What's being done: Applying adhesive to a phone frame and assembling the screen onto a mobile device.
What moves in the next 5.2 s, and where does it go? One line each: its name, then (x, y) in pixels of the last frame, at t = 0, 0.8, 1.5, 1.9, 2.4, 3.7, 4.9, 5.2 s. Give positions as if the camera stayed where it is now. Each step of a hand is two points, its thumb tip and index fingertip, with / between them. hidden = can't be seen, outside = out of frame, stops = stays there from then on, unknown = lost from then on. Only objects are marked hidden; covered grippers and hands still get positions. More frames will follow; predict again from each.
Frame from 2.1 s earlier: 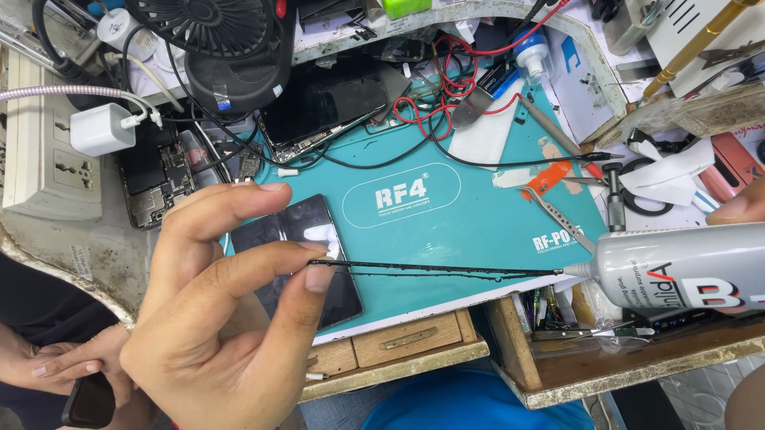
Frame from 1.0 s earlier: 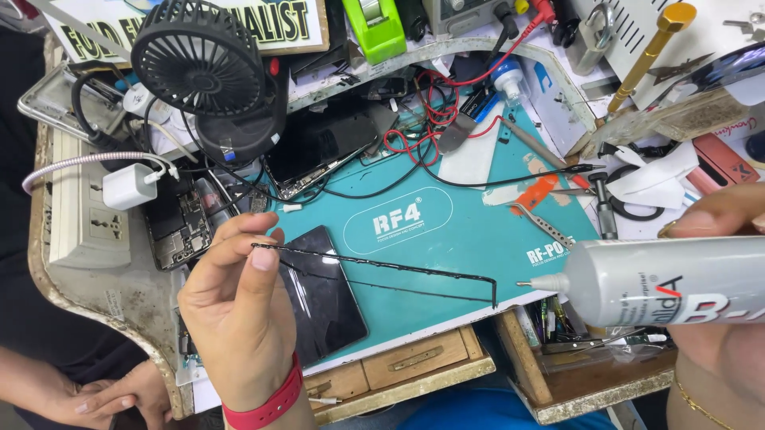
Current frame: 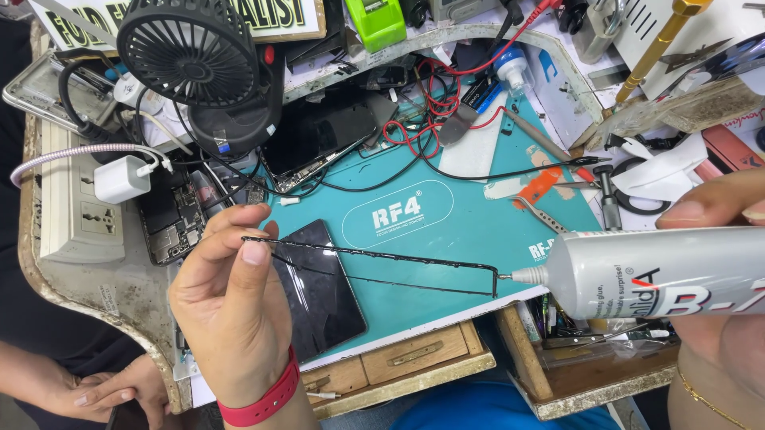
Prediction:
thin black phone bezel frame: (375, 266) (373, 261) (369, 261) (366, 259) (362, 257) (357, 257) stops
B-7000 glue tube: (672, 272) (667, 276) (660, 277) (659, 278) (659, 275) (647, 268) (648, 262) (647, 261)
left hand: (258, 247)/(250, 239) (257, 246)/(248, 238) (254, 245)/(246, 237) (253, 244)/(244, 239) (247, 242)/(238, 237) (244, 242)/(233, 236) stops
right hand: (764, 305)/(749, 210) (708, 293)/(731, 226) (757, 269)/(719, 231) (754, 268)/(704, 232) (745, 269)/(692, 232) (703, 256)/(661, 225) (669, 253)/(644, 230) (665, 255)/(638, 231)

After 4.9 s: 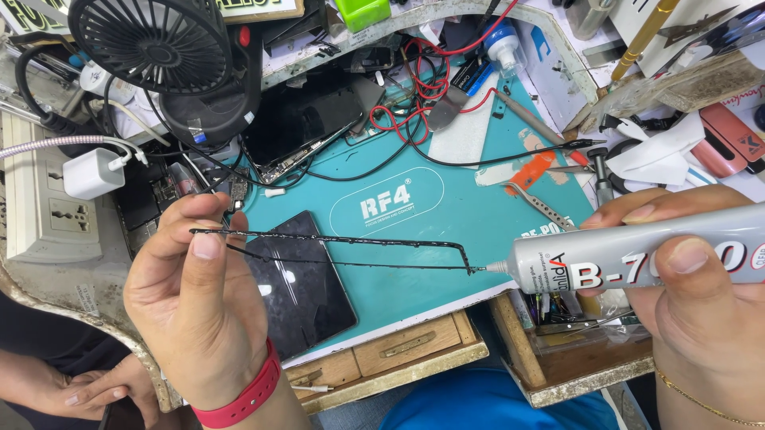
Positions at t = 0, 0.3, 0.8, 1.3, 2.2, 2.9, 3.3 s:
thin black phone bezel frame: (337, 251) (336, 251) (336, 251) (309, 281) (253, 395) outside (223, 421)
B-7000 glue tube: (646, 252) (645, 251) (647, 243) (700, 220) (545, 157) (537, 162) (537, 162)
left hand: (211, 241)/(199, 235) (209, 239)/(199, 236) (208, 244)/(198, 239) (179, 271)/(171, 269) (219, 318)/(218, 314) (219, 377)/(222, 369) (183, 353)/(188, 353)
right hand: (667, 242)/(641, 217) (663, 244)/(634, 218) (673, 242)/(636, 214) outside/(732, 207) (576, 235)/(546, 193) (380, 272)/(347, 252) (380, 304)/(315, 291)

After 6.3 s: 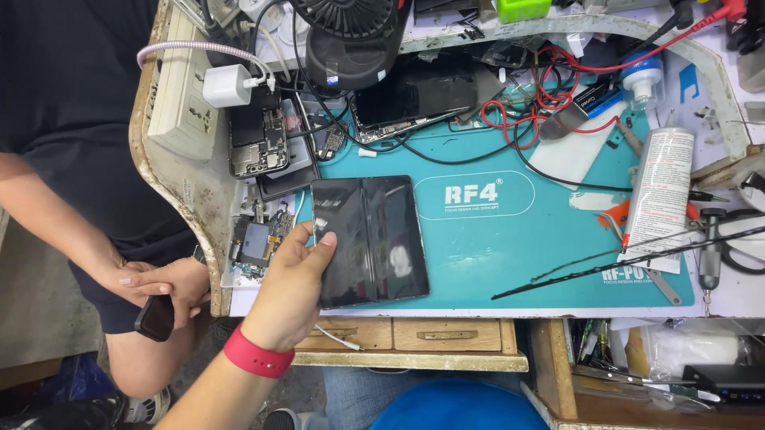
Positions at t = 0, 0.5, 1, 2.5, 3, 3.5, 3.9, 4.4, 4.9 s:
thin black phone bezel frame: hidden hidden (594, 263) (470, 243) (465, 241) (455, 241) (456, 243) (451, 242) (458, 243)
black foldable phone: (369, 241) (470, 241) (465, 242) stops
left hand: (333, 237)/(331, 224) (429, 235)/(414, 204) (411, 235)/(408, 202) (402, 264)/(405, 239) (403, 260)/(407, 235) (401, 257)/(403, 232) stops

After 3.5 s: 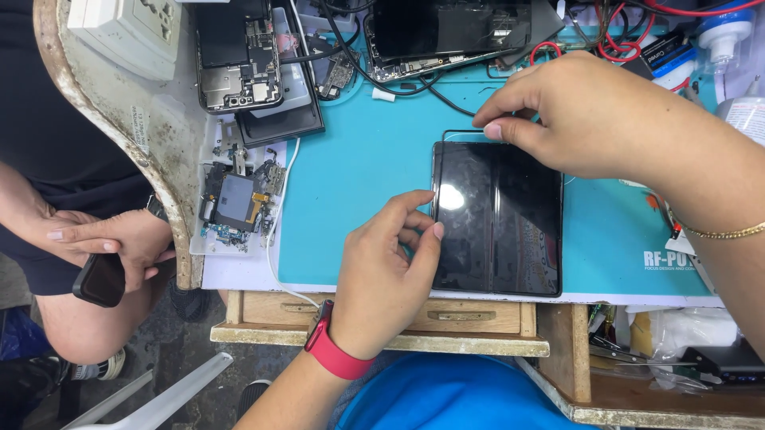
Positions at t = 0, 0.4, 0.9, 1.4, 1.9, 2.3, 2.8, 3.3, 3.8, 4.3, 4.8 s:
thin black phone bezel frame: (500, 213) (498, 214) (499, 214) (503, 215) (503, 214) (504, 214) (502, 213) (504, 212) (494, 215) (481, 211) (479, 209)
left hand: (436, 229)/(437, 197) (436, 227)/(436, 198) (434, 225)/(437, 202) (440, 224)/(441, 202) (440, 224)/(440, 201) (439, 225)/(436, 204) (441, 225)/(439, 204) (439, 226)/(438, 204) (400, 254)/(409, 229) (414, 287)/(412, 256) (412, 282)/(414, 273)
right hand: (495, 130)/(479, 124) (500, 125)/(490, 108) (578, 245)/(583, 224) (564, 204)/(566, 181) (565, 192)/(567, 168) (587, 231)/(584, 218) (564, 306)/(566, 289) (569, 298)/(564, 288) (500, 318)/(494, 299) (456, 296)/(451, 287) (465, 310)/(445, 288)

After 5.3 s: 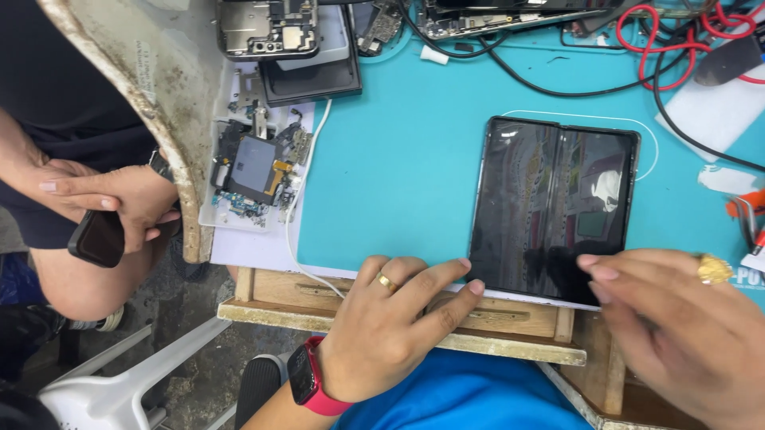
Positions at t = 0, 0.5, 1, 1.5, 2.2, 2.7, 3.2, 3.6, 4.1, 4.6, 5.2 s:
thin black phone bezel frame: (553, 211) (567, 210) (568, 210) (571, 209) (574, 212) (572, 213) (578, 208) (571, 211) (556, 215) stops
curved metal tweezers: (748, 222) (748, 222) (748, 222) (748, 222) (748, 222) (748, 222) (748, 222) (748, 222) outside outside (668, 323)
left hand: (458, 297)/(476, 283) (496, 306)/(519, 291) (571, 313)/(584, 300) (561, 307)/(586, 291) (571, 320)/(571, 240) (634, 308)/(652, 227) (657, 286)/(667, 201) (678, 276)/(658, 200) (612, 238)/(611, 181) (511, 290)/(529, 290) (523, 288)/(548, 275)
right hand: (598, 301)/(588, 271) (627, 321)/(663, 322) (638, 326)/(656, 318) (657, 308)/(665, 282) (704, 249)/(697, 215) (723, 251)/(705, 235) (715, 252)/(706, 231) (717, 249)/(701, 228) (757, 233)/(762, 206) outside (621, 296)/(592, 290)

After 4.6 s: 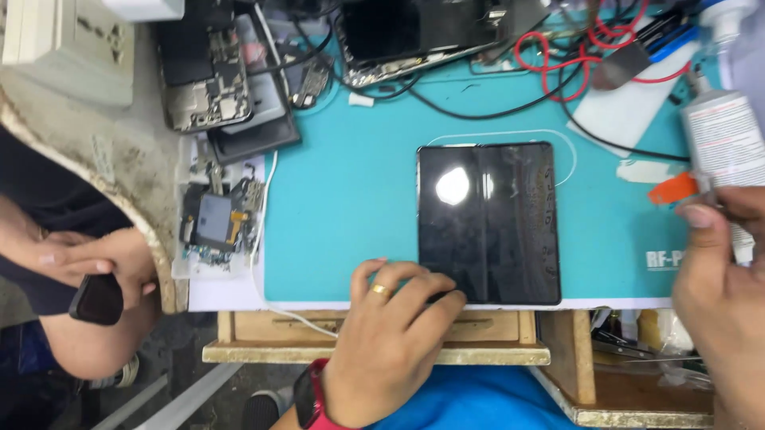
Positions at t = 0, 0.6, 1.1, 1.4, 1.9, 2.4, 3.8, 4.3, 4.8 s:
curved metal tweezers: (710, 201) (584, 314) (582, 314) (581, 314) (579, 315) (644, 260) hidden hidden hidden
left hand: (444, 302)/(460, 300) (460, 298)/(474, 284) (459, 296)/(474, 282) (459, 296)/(474, 283) (450, 297)/(474, 287) (469, 295)/(447, 252) (495, 296)/(450, 239) (495, 294)/(450, 238) (523, 300)/(466, 239)
right hand: (697, 212)/(714, 199) (552, 293)/(525, 291) (538, 290)/(519, 296) (536, 291)/(517, 294) (540, 293)/(523, 299) (604, 270)/(640, 231) unknown

